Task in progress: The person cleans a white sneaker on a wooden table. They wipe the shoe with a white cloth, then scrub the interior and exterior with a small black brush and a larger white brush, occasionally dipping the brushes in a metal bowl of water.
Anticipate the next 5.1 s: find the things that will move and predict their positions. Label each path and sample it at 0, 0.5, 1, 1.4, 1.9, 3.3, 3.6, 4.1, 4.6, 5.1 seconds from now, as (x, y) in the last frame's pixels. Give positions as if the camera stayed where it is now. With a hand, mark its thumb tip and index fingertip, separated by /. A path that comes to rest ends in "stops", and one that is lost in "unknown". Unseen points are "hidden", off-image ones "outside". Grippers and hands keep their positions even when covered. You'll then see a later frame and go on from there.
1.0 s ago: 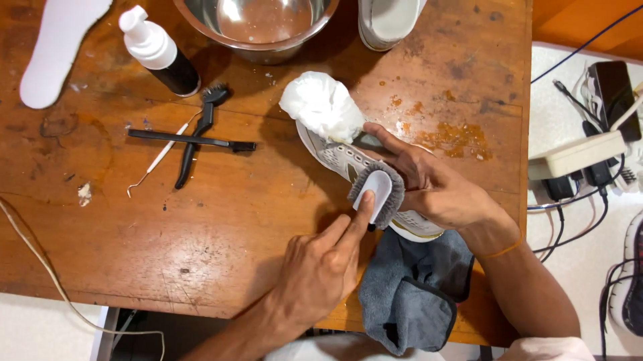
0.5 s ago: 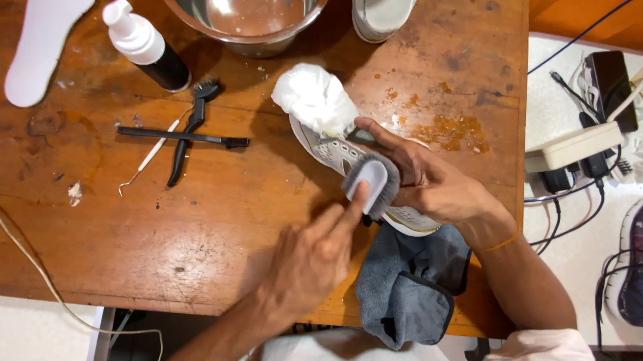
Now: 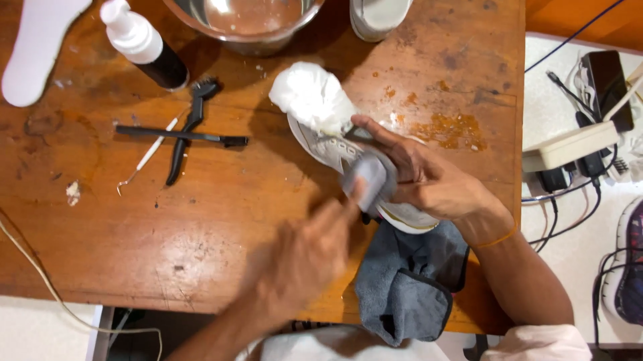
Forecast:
white long-handled brush with grey bristles: (342, 215) (286, 210) (289, 214) (290, 222) (259, 206) (286, 213) (283, 202) (273, 192) (251, 186) (261, 183)
white sneaker with N logo and white stuffing: (350, 154) (354, 160) (371, 160) (372, 155) (368, 156) (365, 152) (370, 152) (371, 154) (369, 152) (368, 147)
left hand: (343, 224)/(359, 182) (302, 215)/(298, 219) (301, 224)/(307, 213) (298, 237)/(306, 234) (256, 213)/(307, 174) (287, 214)/(349, 182) (306, 201)/(334, 173) (277, 193)/(330, 153) (310, 208)/(346, 174) (301, 194)/(356, 164)
right hand: (380, 202)/(357, 118) (390, 199)/(395, 104) (404, 232)/(444, 163) (370, 213)/(399, 170) (374, 202)/(359, 197) (387, 194)/(388, 205) (374, 192)/(385, 202) (378, 195)/(385, 204) (377, 202)/(384, 211) (377, 196)/(387, 207)

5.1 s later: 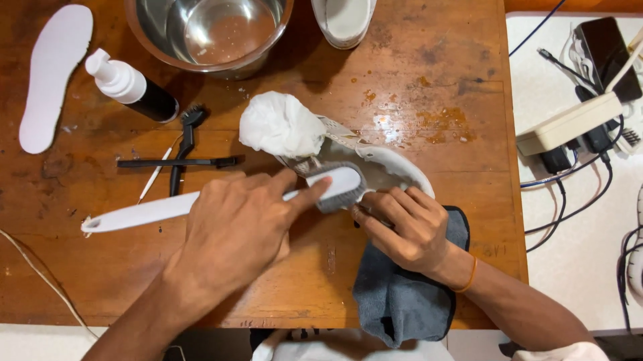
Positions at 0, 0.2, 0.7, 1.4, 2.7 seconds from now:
white long-handled brush with grey bristles: (243, 203) (247, 207) (251, 210) (259, 213) (223, 200)
white sneaker with N logo and white stuffing: (340, 157) (337, 158) (341, 159) (337, 161) (365, 213)
left hand: (284, 208)/(332, 174) (285, 220)/(331, 185) (278, 222)/(327, 188) (276, 227)/(330, 194) (237, 207)/(237, 183)
right hand: (353, 203)/(365, 213) (358, 205)/(364, 215) (355, 202)/(370, 215) (357, 203)/(373, 217) (408, 188)/(398, 193)

